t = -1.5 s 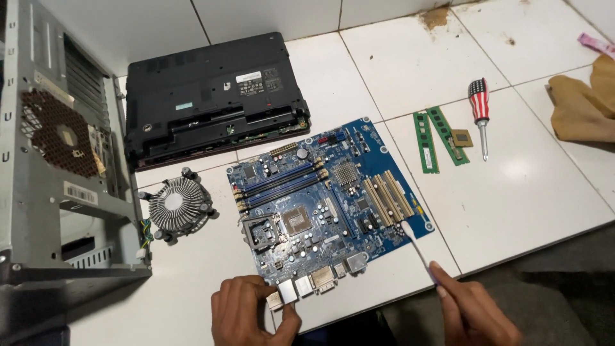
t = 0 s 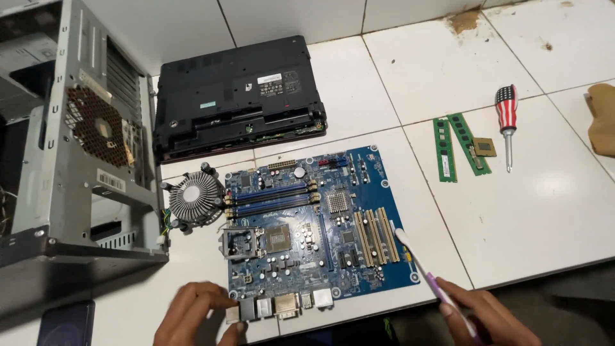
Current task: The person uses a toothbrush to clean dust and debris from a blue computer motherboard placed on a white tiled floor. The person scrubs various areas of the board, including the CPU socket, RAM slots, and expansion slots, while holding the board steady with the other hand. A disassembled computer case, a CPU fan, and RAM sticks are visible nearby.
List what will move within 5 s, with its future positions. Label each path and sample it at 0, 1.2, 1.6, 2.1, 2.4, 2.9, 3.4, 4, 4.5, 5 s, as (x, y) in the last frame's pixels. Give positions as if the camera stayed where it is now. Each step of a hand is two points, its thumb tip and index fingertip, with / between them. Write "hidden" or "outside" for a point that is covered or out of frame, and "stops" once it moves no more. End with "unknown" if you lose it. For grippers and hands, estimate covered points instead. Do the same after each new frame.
white and purple toothbrush: (430, 277) (424, 192) (395, 191) (379, 182) (361, 177) (368, 178) (371, 154) (382, 158) (402, 149) (391, 152)
left hand: (241, 320)/(236, 307) (376, 285)/(356, 250) stops
right hand: (443, 303)/(431, 276) (457, 206)/(443, 191) (414, 188)/(411, 186) (397, 183)/(397, 175) (376, 170)/(376, 166) (380, 175)/(381, 171) (386, 159)/(384, 150) (396, 153)/(398, 150) (415, 152)/(414, 149) (408, 151)/(405, 148)

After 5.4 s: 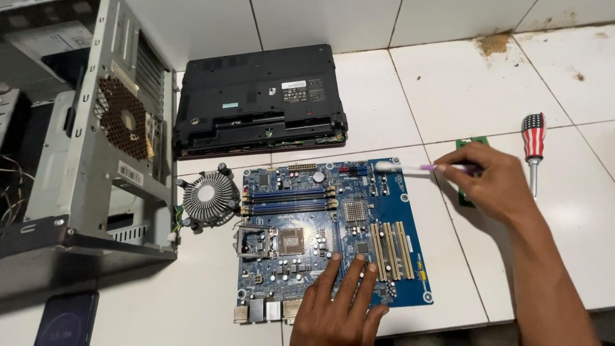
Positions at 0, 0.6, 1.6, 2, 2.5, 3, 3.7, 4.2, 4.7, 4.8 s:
white and purple toothbrush: (425, 167) (416, 182) (432, 185) (434, 175) (430, 169) (422, 163) (443, 213) (449, 238) (410, 277) (410, 273)
left hand: (391, 307)/(374, 267) (391, 307)/(372, 268) (392, 308)/(374, 268) (391, 307)/(373, 269) (393, 307)/(373, 268) (393, 306)/(374, 268) (389, 309)/(373, 268) (389, 309)/(371, 267) (250, 244)/(224, 228) (255, 239)/(218, 225)
right hand: (438, 171)/(436, 165) (437, 180)/(435, 176) (443, 188)/(442, 184) (449, 180)/(443, 176) (442, 171)/(439, 166) (433, 169)/(431, 164) (462, 221)/(460, 214) (467, 253)/(466, 244) (413, 291)/(437, 276) (412, 284)/(427, 277)

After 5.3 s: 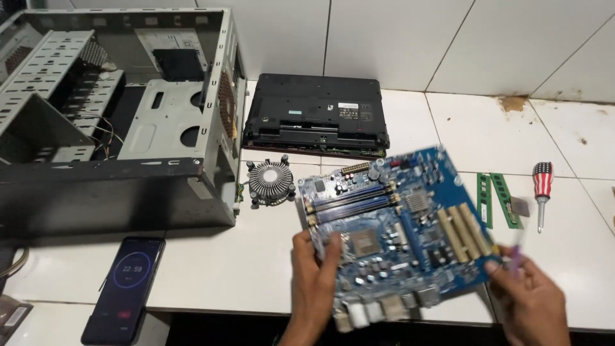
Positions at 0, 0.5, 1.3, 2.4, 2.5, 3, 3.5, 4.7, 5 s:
white and purple toothbrush: (517, 252) (424, 147) (404, 142) (419, 263) (422, 250) (403, 230) (405, 230) (403, 246) (395, 241)
blue motherboard: (396, 235) (393, 240) (386, 233) (385, 227) stops
left hand: (336, 236)/(328, 239) (352, 297)/(396, 321) (371, 318)/(386, 323) (363, 306)/(332, 224) stops
right hand: (488, 268)/(492, 251) (421, 169)/(412, 164) (407, 160)/(413, 156) (460, 299)/(439, 266) (462, 274)/(444, 250) (437, 235)/(417, 221) (438, 239)/(417, 223) (440, 259)/(418, 238) (424, 251)/(406, 235)

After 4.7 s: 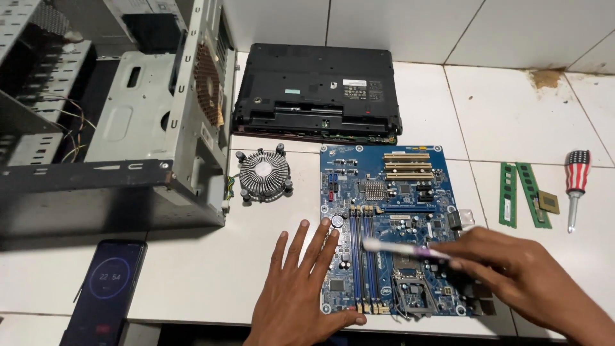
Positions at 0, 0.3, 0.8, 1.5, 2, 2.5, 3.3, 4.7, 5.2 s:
white and purple toothbrush: (415, 250) (407, 247) (410, 270) (429, 293) (425, 253) (456, 300) (397, 223) (376, 298) (390, 292)
left hand: (370, 320)/(338, 231) (369, 318)/(337, 230) (367, 318)/(338, 228) (368, 317)/(340, 229) (369, 320)/(339, 230) (374, 299)/(338, 227) (384, 297)/(342, 230) (372, 314)/(335, 239) (375, 315)/(328, 238)
right hand: (457, 267)/(432, 241) (441, 259)/(420, 240) (447, 283)/(422, 266) (471, 299)/(438, 283) (460, 261)/(432, 245) (486, 339)/(479, 310) (415, 245)/(417, 235) (397, 321)/(384, 301) (412, 319)/(396, 295)

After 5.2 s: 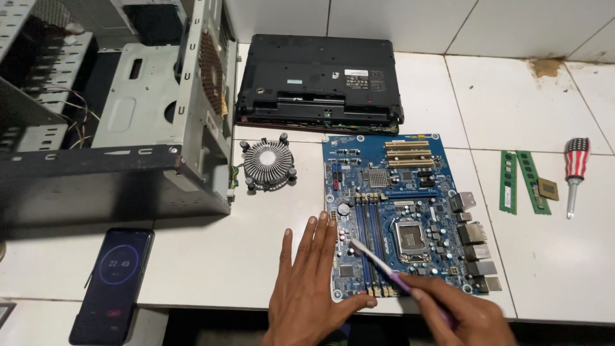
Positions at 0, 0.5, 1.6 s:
white and purple toothbrush: (394, 276) (357, 248) (395, 245)
right hand: (416, 301)/(400, 279) (371, 280)/(361, 253) (414, 282)/(400, 252)

